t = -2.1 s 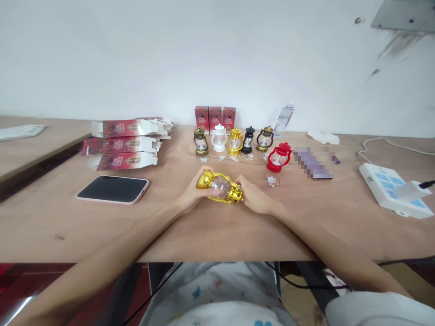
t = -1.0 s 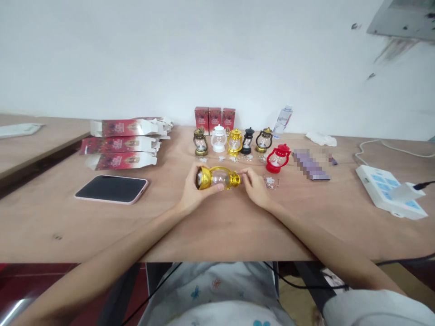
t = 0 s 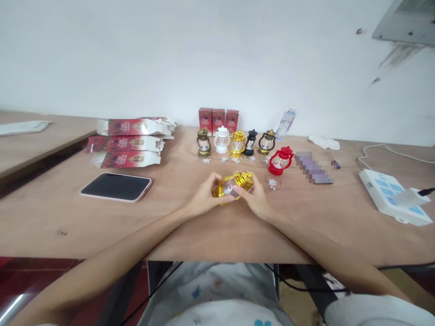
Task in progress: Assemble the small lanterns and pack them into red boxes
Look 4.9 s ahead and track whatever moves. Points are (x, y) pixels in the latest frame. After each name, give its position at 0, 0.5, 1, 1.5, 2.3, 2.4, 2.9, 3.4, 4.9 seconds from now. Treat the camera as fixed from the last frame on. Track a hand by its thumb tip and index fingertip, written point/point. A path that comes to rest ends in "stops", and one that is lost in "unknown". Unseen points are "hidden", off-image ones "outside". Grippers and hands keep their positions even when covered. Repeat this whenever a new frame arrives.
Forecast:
gold mini lantern: (231, 185) (251, 173) stops
red cardboard lantern box: (128, 159) (123, 159) (129, 147) (140, 166) (218, 176) (217, 177) (201, 200) (206, 184) (209, 185)
left hand: (232, 196)/(222, 184) (152, 160)/(151, 154) (163, 145)/(155, 140) (163, 178)/(157, 159) (225, 195)/(230, 180) (225, 198)/(229, 178) (206, 204)/(218, 171) (220, 198)/(228, 176) (223, 199)/(223, 191)
right hand: (235, 184)/(239, 174) (248, 173)/(258, 158) (237, 200)/(236, 192) (237, 198)/(230, 189) (234, 199)/(228, 195) (235, 197)/(231, 193) (235, 207)/(237, 210) (237, 193)/(231, 193) (241, 191)/(236, 187)

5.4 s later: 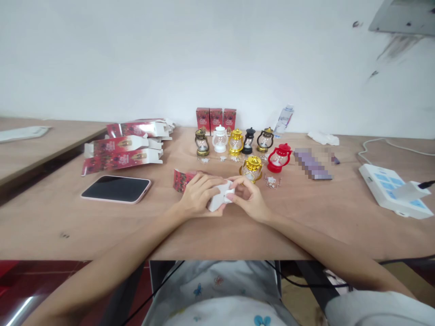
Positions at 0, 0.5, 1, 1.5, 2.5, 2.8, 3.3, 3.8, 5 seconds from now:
gold mini lantern: (251, 169) (251, 169) (251, 169) (250, 170) (230, 147) (210, 157) (215, 163) (221, 176) hidden
red cardboard lantern box: (205, 187) (208, 188) (212, 178) (215, 173) (222, 184) (219, 184) (220, 185) (222, 183) (218, 183)
left hand: (226, 203)/(223, 195) (229, 208)/(223, 203) (204, 171)/(193, 152) (219, 183)/(207, 161) (231, 192)/(207, 168) (227, 189)/(206, 163) (227, 189)/(207, 159) (226, 191)/(214, 154) (223, 198)/(221, 162)
right hand: (229, 198)/(233, 191) (225, 202)/(231, 181) (219, 215)/(210, 203) (241, 177)/(244, 161) (226, 145)/(238, 118) (216, 163)/(205, 153) (220, 171)/(206, 151) (230, 164)/(218, 169) (219, 183)/(205, 159)

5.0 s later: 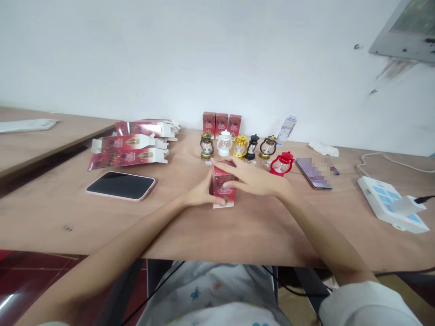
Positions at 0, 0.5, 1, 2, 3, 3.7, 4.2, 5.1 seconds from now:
red cardboard lantern box: (224, 186) (263, 98) (244, 127) stops
red mini lantern: (282, 164) (282, 164) (282, 164) (242, 169) (208, 166) (215, 176) stops
small clear plastic parts bag: (276, 189) (276, 189) (276, 189) hidden hidden (236, 186) stops
left hand: (227, 201)/(226, 166) (226, 204)/(229, 182) (229, 200)/(229, 183) (237, 200)/(231, 173) (213, 174)/(208, 162) (215, 181)/(219, 164) (212, 182)/(221, 169) (220, 185)/(217, 166)
right hand: (224, 186)/(212, 162) (261, 96)/(271, 77) (240, 124)/(245, 118) (256, 167)/(253, 167) (228, 193)/(222, 181) (241, 189)/(237, 186) (239, 188)/(238, 188) (238, 190)/(237, 191)

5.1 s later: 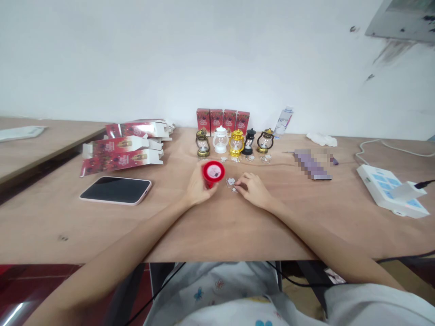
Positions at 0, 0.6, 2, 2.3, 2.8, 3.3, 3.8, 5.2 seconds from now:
red mini lantern: (213, 173) (216, 175) (219, 184) (218, 183) (223, 184) (226, 190) (223, 186) (220, 183)
left hand: (217, 182)/(213, 163) (214, 185)/(214, 169) (222, 191)/(224, 174) (219, 190)/(223, 176) (225, 192)/(227, 177) (229, 196)/(232, 182) (225, 193)/(228, 178) (227, 190)/(225, 174)
right hand: (236, 187)/(235, 187) (239, 179)/(239, 180) (238, 181)/(235, 182) (234, 191)/(233, 192) (233, 185)/(239, 188) (237, 190)/(228, 189) (242, 180)/(239, 177) (228, 192)/(233, 192)

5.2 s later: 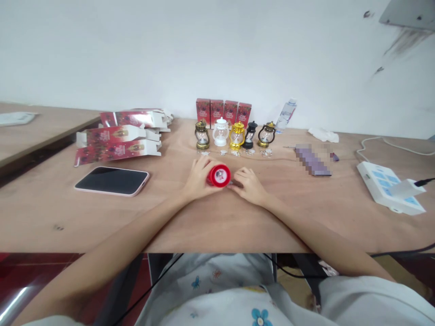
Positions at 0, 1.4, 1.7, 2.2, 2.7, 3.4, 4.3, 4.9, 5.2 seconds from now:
red mini lantern: (219, 177) (226, 185) (226, 184) (225, 183) (222, 179) (215, 170) (226, 183) stops
left hand: (226, 183)/(224, 167) (232, 190)/(231, 174) (232, 188)/(231, 174) (231, 187)/(231, 172) (231, 185)/(227, 169) (222, 176)/(217, 158) (233, 187)/(231, 173) stops
right hand: (227, 186)/(232, 186) (233, 182)/(233, 179) (228, 181)/(233, 181) (232, 181)/(231, 180) (230, 186)/(224, 179) (226, 191)/(223, 186) (231, 190)/(227, 185) (232, 190)/(224, 187) (227, 187)/(232, 177)

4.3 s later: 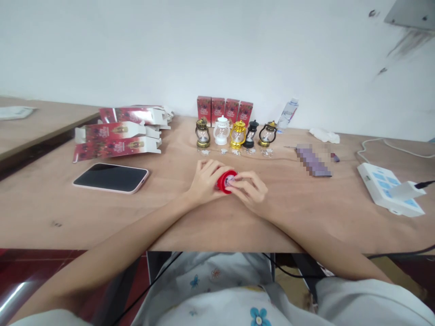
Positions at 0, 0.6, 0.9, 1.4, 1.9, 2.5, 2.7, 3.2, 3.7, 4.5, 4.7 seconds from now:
red mini lantern: (226, 182) (225, 180) (225, 181) (223, 176) (218, 168) (220, 170) (221, 172) (223, 174) (225, 180) stops
small white battery cover: (230, 182) (227, 180) (227, 181) (224, 176) (219, 168) (221, 170) (222, 172) (223, 174) (226, 180) stops
left hand: (233, 186)/(232, 172) (232, 185)/(231, 169) (232, 187)/(230, 171) (231, 183)/(226, 166) (226, 175)/(217, 165) (227, 177)/(219, 168) (228, 178)/(219, 170) (227, 180)/(222, 171) (233, 186)/(232, 171) (233, 186)/(234, 173) (233, 186)/(234, 174)
right hand: (232, 189)/(227, 184) (232, 189)/(224, 186) (228, 186)/(232, 176) (242, 166)/(243, 163) (241, 175)/(241, 176) (247, 168)/(244, 171) (244, 171)/(241, 171) (241, 179)/(231, 178) (238, 182)/(228, 181) (231, 181)/(230, 182) (229, 182)/(230, 181)

